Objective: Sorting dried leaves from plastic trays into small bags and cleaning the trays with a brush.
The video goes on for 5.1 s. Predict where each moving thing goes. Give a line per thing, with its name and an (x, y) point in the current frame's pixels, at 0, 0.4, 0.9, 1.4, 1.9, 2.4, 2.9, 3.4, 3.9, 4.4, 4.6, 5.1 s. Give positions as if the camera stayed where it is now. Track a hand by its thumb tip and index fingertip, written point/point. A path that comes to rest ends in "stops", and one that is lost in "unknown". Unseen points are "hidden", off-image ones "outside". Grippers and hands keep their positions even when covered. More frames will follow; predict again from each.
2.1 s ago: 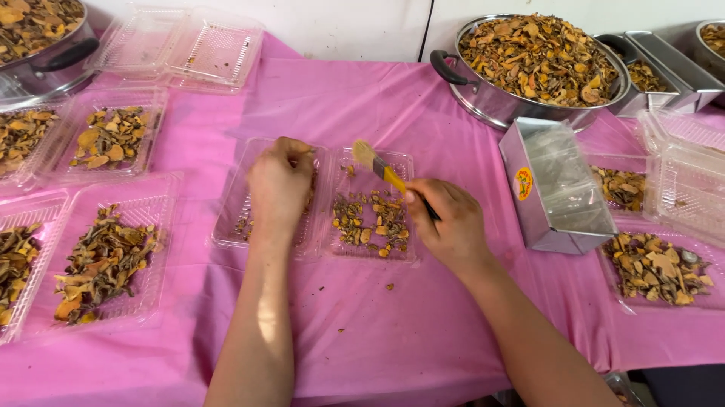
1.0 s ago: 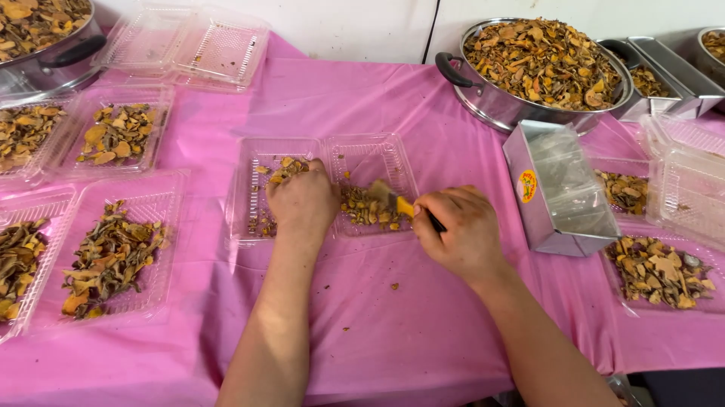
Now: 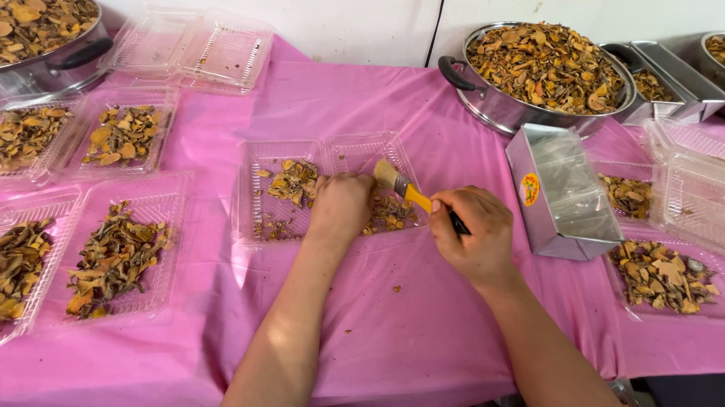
yellow-handled brush: (416, 197) (407, 196) (400, 198) (408, 191) (425, 185) (430, 199) (419, 210) (415, 193) (405, 215) (411, 191) (407, 210) (417, 193)
pinch of dried leaf pieces: hidden hidden hidden hidden hidden hidden hidden (362, 183) (352, 173) (355, 168) (354, 169) (362, 172)
left hand: (372, 192)/(370, 194) (353, 163)/(357, 162) (356, 168)/(362, 159) (352, 164)/(357, 151) (304, 171)/(305, 160) (351, 223)/(349, 206) (388, 233)/(369, 206) (367, 191)/(370, 184) (350, 166)/(355, 165) (354, 167)/(357, 167) (352, 164)/(356, 164) (360, 176)/(360, 174)
right hand: (439, 199)/(432, 203) (434, 205)/(426, 206) (426, 206)/(425, 210) (435, 205)/(429, 206) (436, 190)/(441, 195) (445, 194)/(448, 206) (443, 200)/(441, 215) (442, 205)/(440, 213) (430, 207)/(431, 221) (441, 203)/(435, 210) (438, 205)/(435, 218) (450, 196)/(446, 208)

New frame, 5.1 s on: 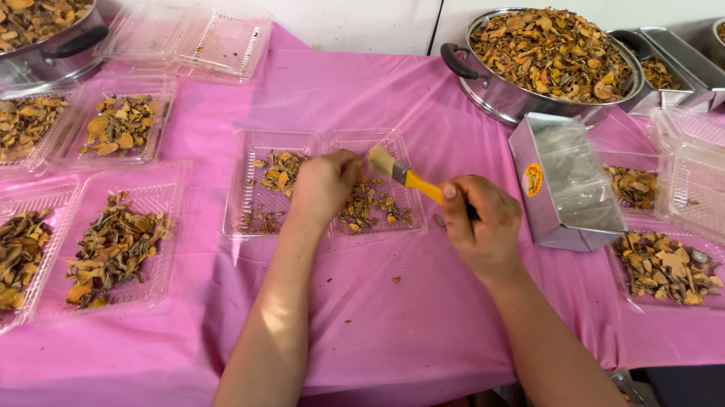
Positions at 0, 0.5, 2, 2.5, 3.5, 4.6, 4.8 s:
yellow-handled brush: (417, 182) (407, 175) (398, 176) (400, 184) (404, 184) (380, 184) (398, 175)
pinch of dried leaf pieces: (361, 162) (356, 163) (340, 147) hidden hidden hidden hidden
left hand: (360, 166)/(360, 163) (352, 163)/(358, 158) (346, 154)/(343, 129) (333, 196)/(332, 173) (341, 169)/(344, 166) (327, 182)/(316, 168) (326, 177)/(316, 161)
right hand: (450, 184)/(446, 197) (438, 194)/(432, 196) (430, 196)/(423, 195) (411, 189)/(418, 193) (436, 190)/(431, 198) (395, 192)/(396, 188) (417, 186)/(417, 184)

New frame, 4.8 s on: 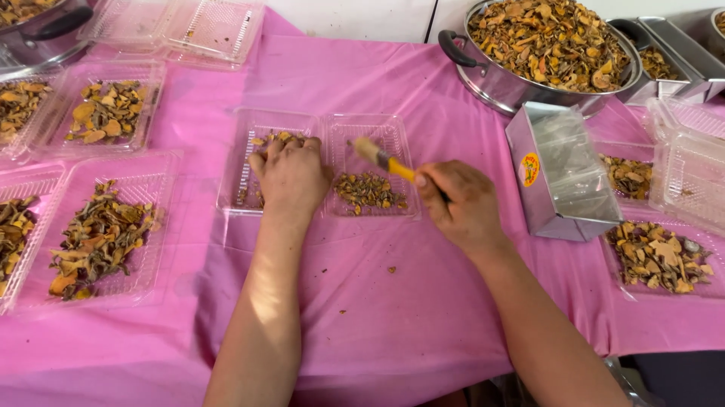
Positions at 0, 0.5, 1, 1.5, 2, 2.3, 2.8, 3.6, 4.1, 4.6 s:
yellow-handled brush: (398, 167) (412, 178) (392, 180) (414, 163) (404, 174) (403, 178) (392, 170) (397, 171) (400, 190) (411, 165)
left hand: (324, 169)/(314, 152) (341, 187)/(342, 185) (345, 165)/(342, 163) (316, 152)/(315, 147) (339, 198)/(338, 188) (338, 186)/(339, 183) (336, 157)/(336, 155) (358, 192)/(352, 182) (349, 153)/(349, 147) (318, 144)/(317, 138)
right hand: (417, 179)/(417, 177) (425, 175)/(430, 182) (423, 185)/(420, 191) (432, 171)/(435, 176) (422, 178)/(423, 180) (421, 177)/(421, 182) (421, 189)/(416, 189) (422, 178)/(417, 182) (427, 183)/(424, 191) (435, 174)/(432, 180)

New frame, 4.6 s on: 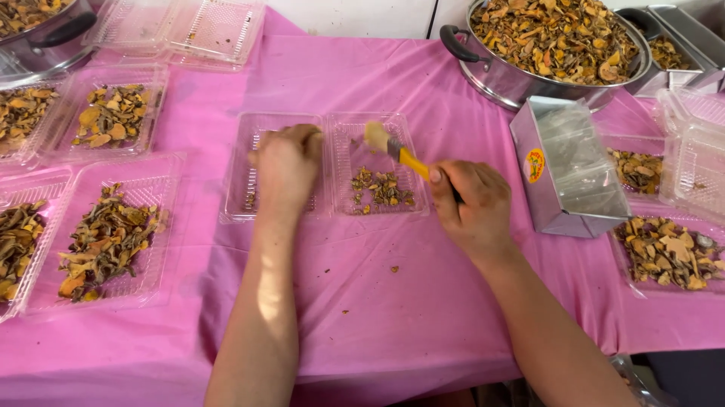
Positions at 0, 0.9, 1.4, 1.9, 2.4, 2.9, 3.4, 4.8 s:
yellow-handled brush: (409, 161) (407, 178) (397, 180) (408, 149) (403, 138) (400, 151) (398, 167) (395, 174)
left hand: (316, 141)/(316, 136) (361, 185)/(357, 183) (355, 162)/(359, 155) (306, 155)/(305, 136) (335, 174)/(319, 154) (329, 173)/(314, 152) (320, 169)/(310, 163) (351, 152)/(353, 147)
right hand: (433, 169)/(430, 175) (427, 177)/(425, 186) (426, 183)/(424, 194) (421, 164)/(424, 162) (411, 153)/(412, 145) (413, 160)/(412, 154) (419, 167)/(420, 167) (435, 175)/(430, 187)

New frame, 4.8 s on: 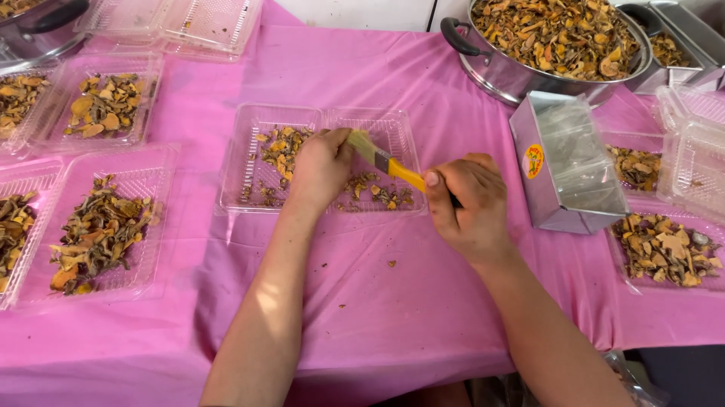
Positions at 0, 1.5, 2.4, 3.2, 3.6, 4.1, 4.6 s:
yellow-handled brush: (398, 170) (409, 174) (392, 166) (394, 151) (384, 167) (369, 191) (382, 201)
left hand: (352, 148)/(355, 142) (376, 196)/(357, 180) (347, 142)/(350, 138) (323, 161)/(323, 158) (325, 164)/(326, 160) stops
right hand: (439, 172)/(433, 183) (436, 171)/(433, 182) (412, 175)/(427, 181) (408, 174)/(407, 159) (395, 185)/(391, 169) (393, 218)/(376, 217) (414, 223)/(402, 224)

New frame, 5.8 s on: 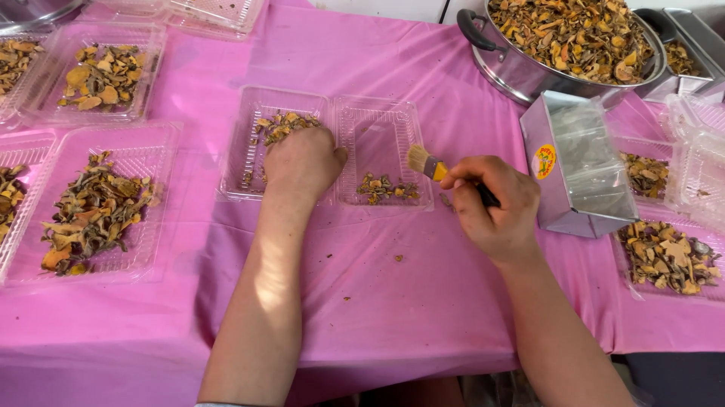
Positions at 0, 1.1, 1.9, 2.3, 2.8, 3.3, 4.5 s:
yellow-handled brush: (442, 173) (440, 179) (440, 177) (439, 155) (438, 165) (454, 141) (441, 151)
pinch of dried leaf pieces: hidden hidden hidden (378, 155) (370, 150) (375, 139) (370, 132)
left hand: (335, 153)/(329, 154) (370, 174)/(355, 155) (381, 180)/(378, 176) (373, 163)/(379, 153) (363, 159)/(369, 148) (371, 147)/(376, 129) (365, 140)/(372, 119)
right hand: (457, 179)/(448, 177) (461, 177)/(457, 183) (461, 176)/(457, 182) (472, 164)/(466, 160) (480, 166)/(470, 161) (521, 152)/(506, 148) (499, 157)/(482, 159)

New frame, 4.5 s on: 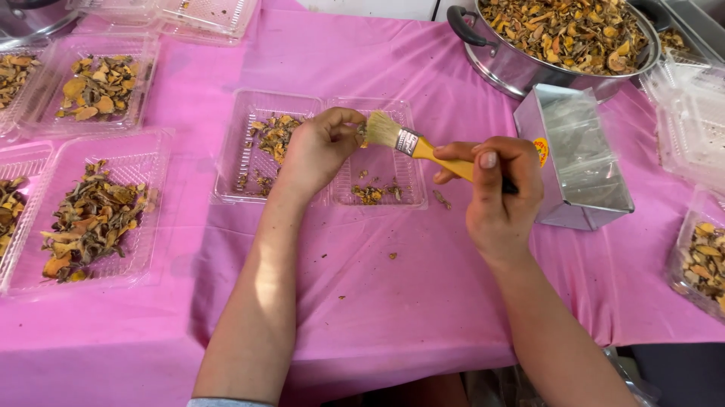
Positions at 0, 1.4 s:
yellow-handled brush: (428, 150) (416, 175)
left hand: (358, 141)/(365, 120) (349, 181)/(359, 187)
right hand: (486, 154)/(470, 157) (442, 168)/(438, 165)

